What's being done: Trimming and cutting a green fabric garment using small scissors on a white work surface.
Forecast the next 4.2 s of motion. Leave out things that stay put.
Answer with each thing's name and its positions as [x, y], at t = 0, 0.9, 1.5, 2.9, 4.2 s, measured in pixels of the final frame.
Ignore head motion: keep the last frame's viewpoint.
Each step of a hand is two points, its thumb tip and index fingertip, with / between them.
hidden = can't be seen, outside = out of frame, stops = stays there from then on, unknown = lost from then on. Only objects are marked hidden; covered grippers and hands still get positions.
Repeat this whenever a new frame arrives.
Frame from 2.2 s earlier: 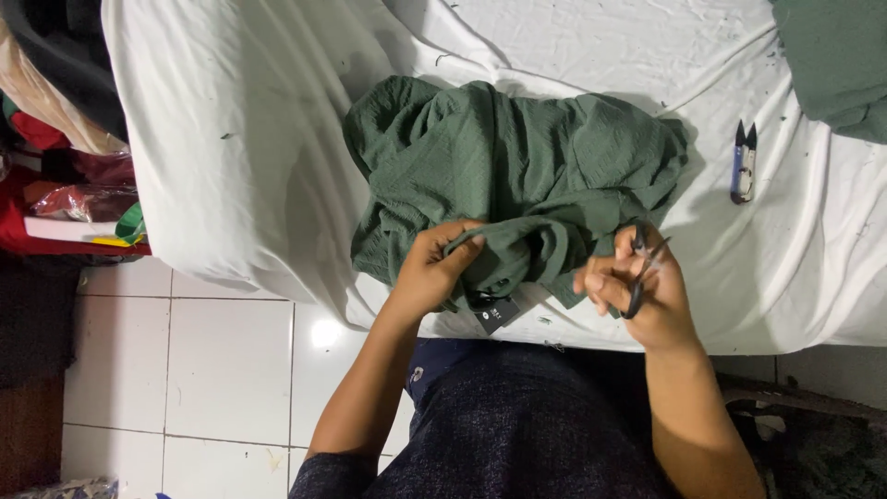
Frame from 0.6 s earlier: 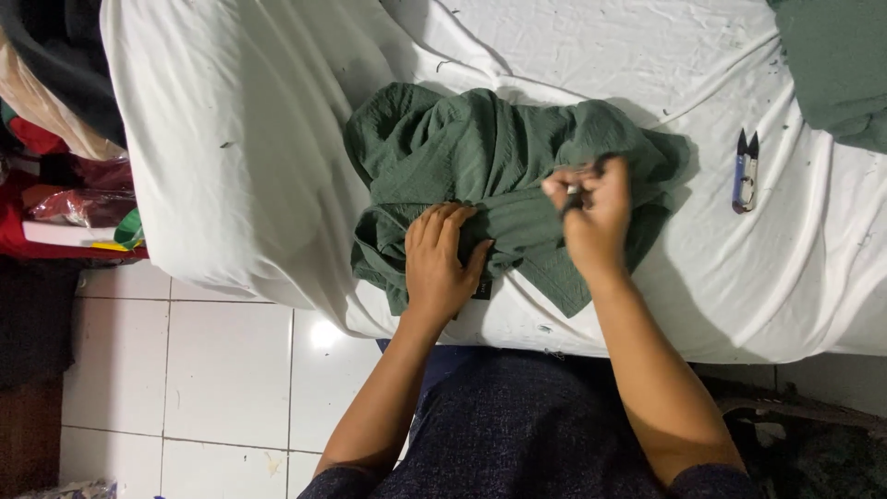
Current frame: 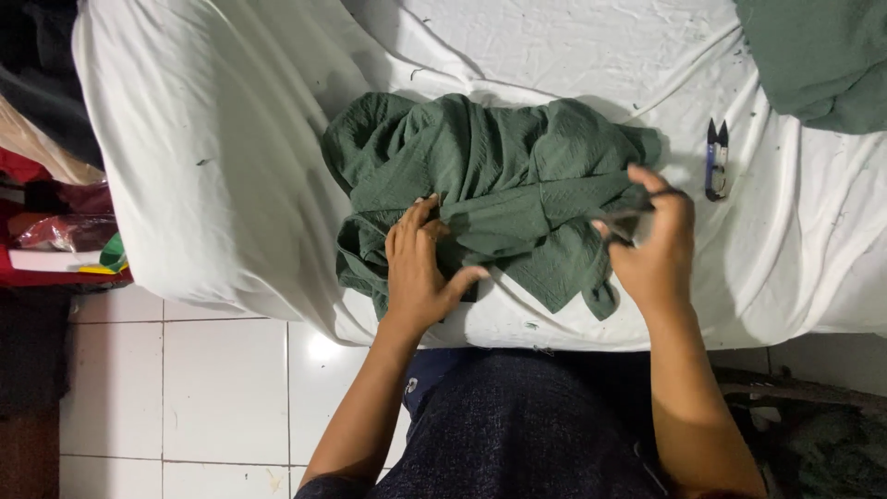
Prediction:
black-handled scissors: [624, 219] [643, 155] [732, 179] [587, 288] [567, 201]
left hand: [482, 259]/[449, 228] [362, 190]/[347, 174] [349, 226]/[361, 228] [416, 201]/[406, 195] [408, 239]/[381, 176]
right hand: [597, 223]/[635, 194] [603, 156]/[643, 142] [661, 166]/[726, 156] [550, 314]/[564, 282] [569, 212]/[576, 192]

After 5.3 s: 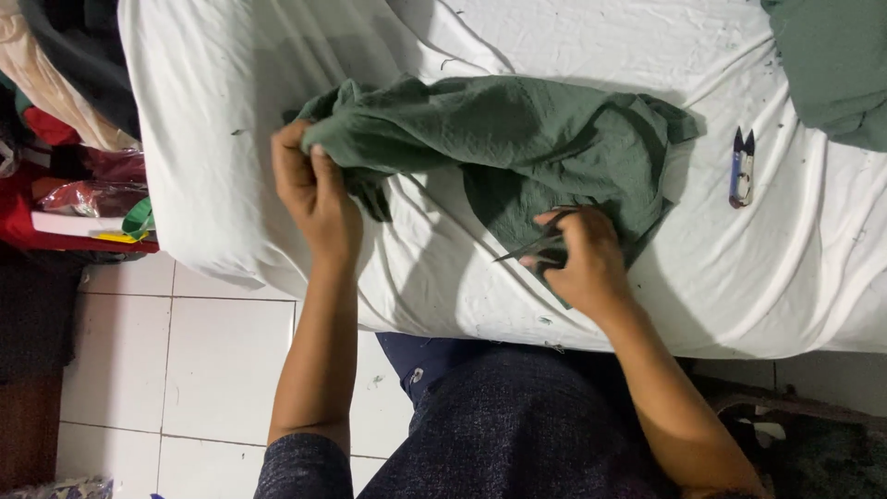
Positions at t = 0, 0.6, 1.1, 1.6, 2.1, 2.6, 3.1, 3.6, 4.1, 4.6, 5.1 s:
green collared shirt: [513, 146] [519, 162] [507, 162] [514, 190] [510, 174] [507, 173] [536, 179] [541, 187] [525, 183] stops
black-handled scissors: [543, 241] [831, 289] [616, 239] [761, 268] [585, 230] [649, 227] [724, 217] [743, 218] [695, 225] [617, 185] [621, 253]
left hand: [313, 144]/[322, 133] [273, 99]/[280, 88] [447, 212]/[443, 188] [415, 220]/[432, 214] [432, 204]/[430, 204] [434, 242]/[425, 205] [454, 225]/[443, 180] [365, 180]/[373, 172] [470, 230]/[485, 207] [522, 240]/[530, 211] [465, 230]/[443, 180]
right hand: [534, 249]/[548, 229] [758, 253]/[796, 262] [574, 254]/[618, 206] [669, 255]/[726, 228] [558, 237]/[584, 211] [606, 219]/[646, 207] [671, 213]/[741, 186] [697, 216]/[755, 214] [674, 211]/[710, 194] [601, 187]/[635, 178] [585, 270]/[635, 231]

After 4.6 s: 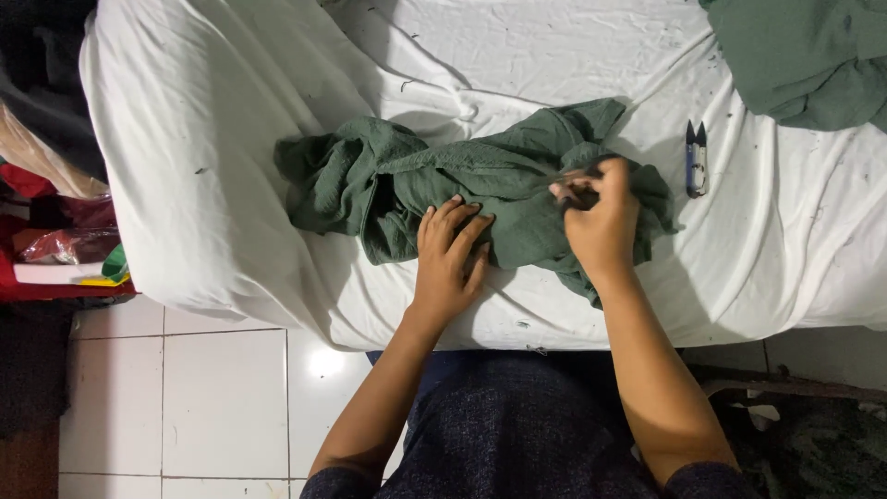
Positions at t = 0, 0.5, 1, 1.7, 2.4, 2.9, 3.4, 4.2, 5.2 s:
green collared shirt: [478, 183] [482, 187] [545, 179] [508, 184] [516, 149] [511, 151] [512, 156] [515, 157] [551, 203]
black-handled scissors: [575, 183] [585, 248] [840, 211] [606, 186] [501, 201] [575, 231] [519, 236] [584, 319] [823, 288]
left hand: [487, 245]/[491, 216] [436, 240]/[406, 193] [289, 207]/[291, 171] [381, 182]/[379, 165] [438, 215]/[430, 193] [437, 215]/[429, 195] [436, 219]/[428, 199] [502, 329]/[516, 295] [288, 218]/[297, 221]
right hand: [560, 186]/[590, 174] [554, 268]/[595, 226] [842, 169]/[850, 168] [614, 201]/[629, 169] [483, 200]/[505, 178] [531, 241]/[552, 220] [505, 248]/[522, 222] [561, 336]/[567, 313] [827, 239]/[830, 213]

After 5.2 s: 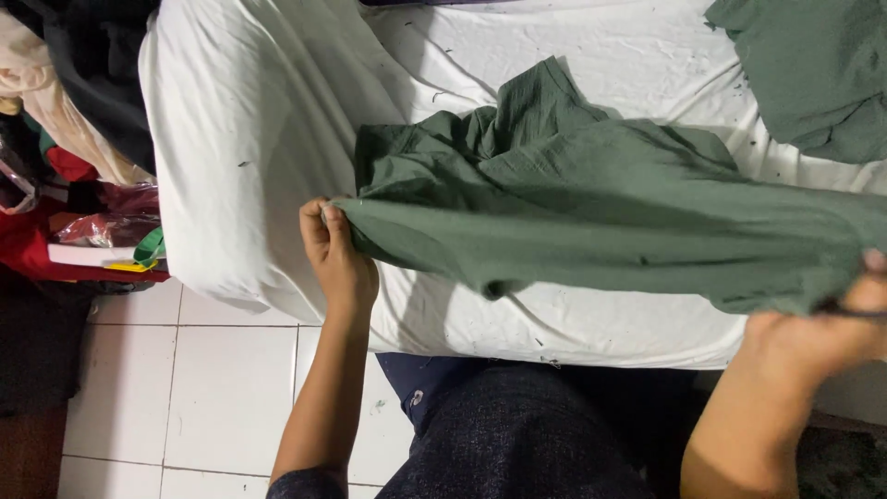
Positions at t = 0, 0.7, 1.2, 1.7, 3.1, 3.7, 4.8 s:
green collared shirt: [582, 208] [553, 182] [554, 181] [558, 185] [554, 182] [559, 183] [552, 175]
black-handled scissors: [852, 305] [635, 240] [541, 243] [579, 285] [670, 225] [585, 270] [534, 226]
left hand: [325, 209]/[333, 212] [435, 246]/[439, 243] [510, 249]/[510, 237] [549, 323]/[543, 322] [421, 275]/[421, 271] [402, 266]/[399, 251] [505, 340]/[483, 343]
right hand: [858, 256]/[862, 232] [629, 239]/[642, 228] [548, 247]/[560, 234] [567, 276]/[579, 261] [646, 232]/[668, 204] [556, 273]/[570, 262] [511, 234]/[533, 216]

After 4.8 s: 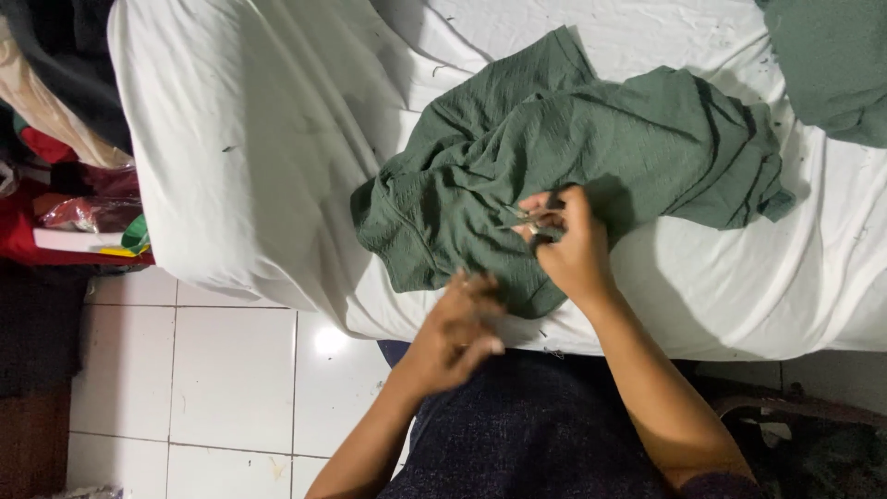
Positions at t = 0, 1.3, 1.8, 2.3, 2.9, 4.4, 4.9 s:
green collared shirt: [561, 164] [578, 186] [572, 180] [492, 279] [548, 148] [516, 159] [536, 157]
black-handled scissors: [541, 218] [719, 260] [562, 259] [827, 223] [610, 200] [643, 260] [720, 229]
left hand: [508, 341]/[485, 343] [431, 221]/[407, 185] [383, 194]/[397, 207] [233, 246]/[193, 171] [495, 244]/[457, 201] [436, 256]/[426, 247] [402, 274]/[414, 239]
right hand: [516, 226]/[540, 208] [673, 240]/[715, 249] [537, 270]/[563, 250] [756, 206]/[766, 199] [591, 208]/[630, 189] [599, 258]/[641, 249] [671, 222]/[721, 209]

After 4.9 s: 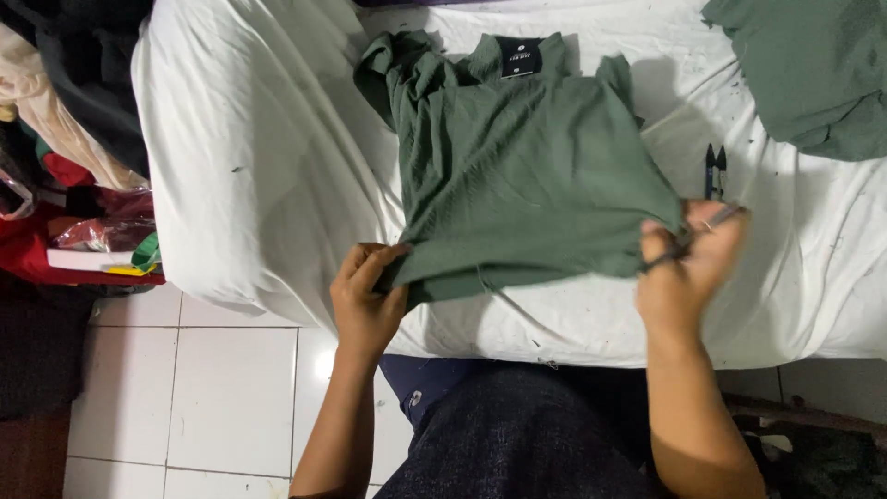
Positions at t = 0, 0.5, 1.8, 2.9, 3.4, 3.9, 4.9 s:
green collared shirt: [520, 173] [526, 196] [516, 224] [517, 222] [513, 218] [532, 194] [529, 211]
black-handled scissors: [693, 236] [587, 263] [694, 371] [745, 180] [628, 195] [871, 164] [660, 206]
left hand: [398, 285]/[409, 251] [446, 289]/[444, 275] [402, 349]/[400, 361] [373, 187]/[376, 184] [428, 187]/[417, 198] [282, 200]/[304, 206] [403, 235]/[384, 210]
right hand: [648, 230]/[691, 217] [572, 262]/[587, 244] [673, 360]/[672, 365] [693, 187]/[724, 172] [602, 200]/[637, 194] [789, 160]/[834, 152] [638, 222]/[663, 189]

